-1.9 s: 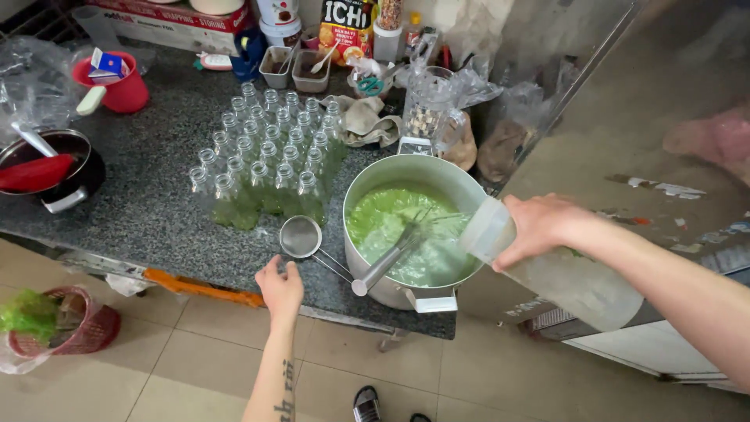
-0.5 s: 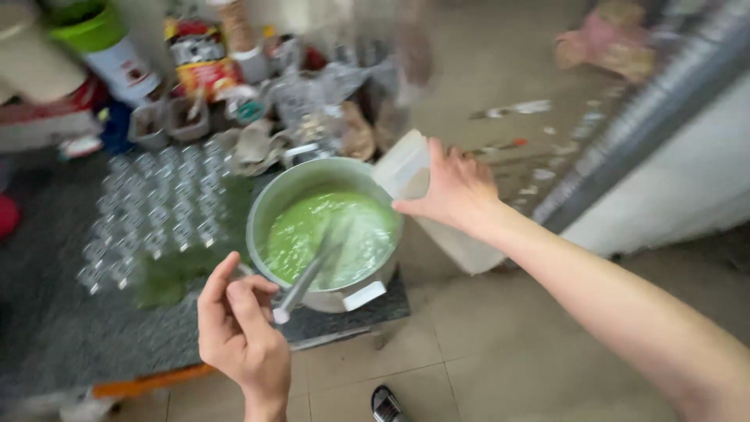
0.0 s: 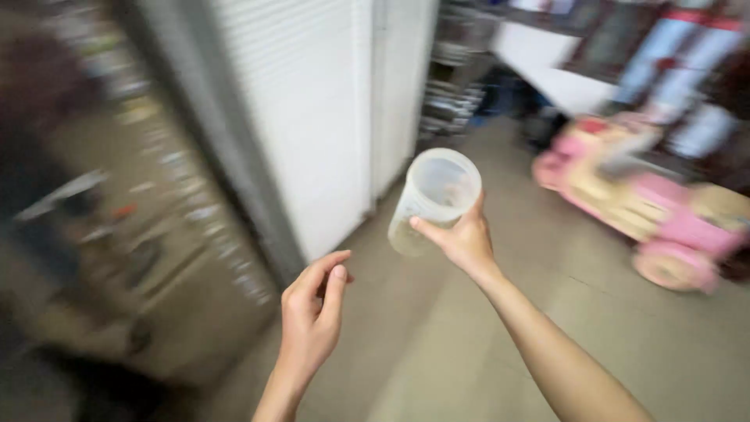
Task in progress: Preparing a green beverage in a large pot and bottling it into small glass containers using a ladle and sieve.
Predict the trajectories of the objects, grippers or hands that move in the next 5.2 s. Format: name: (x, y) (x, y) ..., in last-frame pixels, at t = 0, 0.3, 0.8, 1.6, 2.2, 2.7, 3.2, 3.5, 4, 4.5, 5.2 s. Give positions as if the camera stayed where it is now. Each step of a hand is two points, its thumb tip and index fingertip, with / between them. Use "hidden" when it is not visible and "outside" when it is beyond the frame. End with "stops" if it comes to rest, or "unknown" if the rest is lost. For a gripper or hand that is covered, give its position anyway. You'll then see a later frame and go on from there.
translucent plastic pitcher: (431, 202) outside outside outside outside outside outside outside outside outside outside
left hand: (339, 268)/(343, 253) (555, 228)/(555, 218) outside outside outside outside outside outside outside outside outside
right hand: (415, 222)/(465, 177) (711, 268)/outside outside outside outside outside outside outside outside outside outside

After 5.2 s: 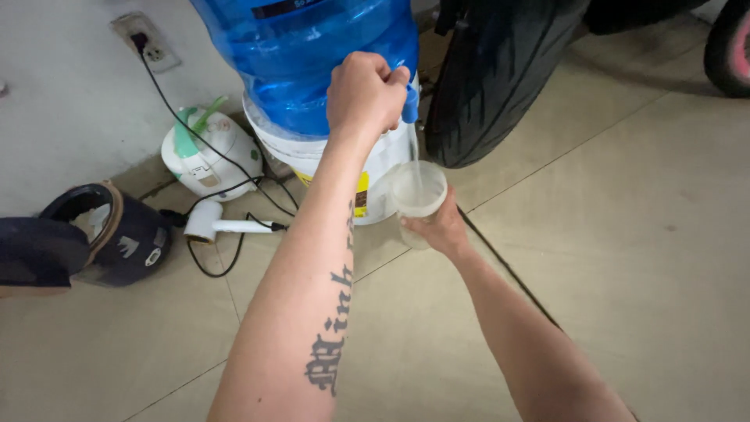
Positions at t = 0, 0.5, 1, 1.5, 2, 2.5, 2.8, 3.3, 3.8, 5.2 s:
right hand: (401, 221)/(438, 177) (415, 223)/(461, 174) (414, 207)/(447, 168) stops

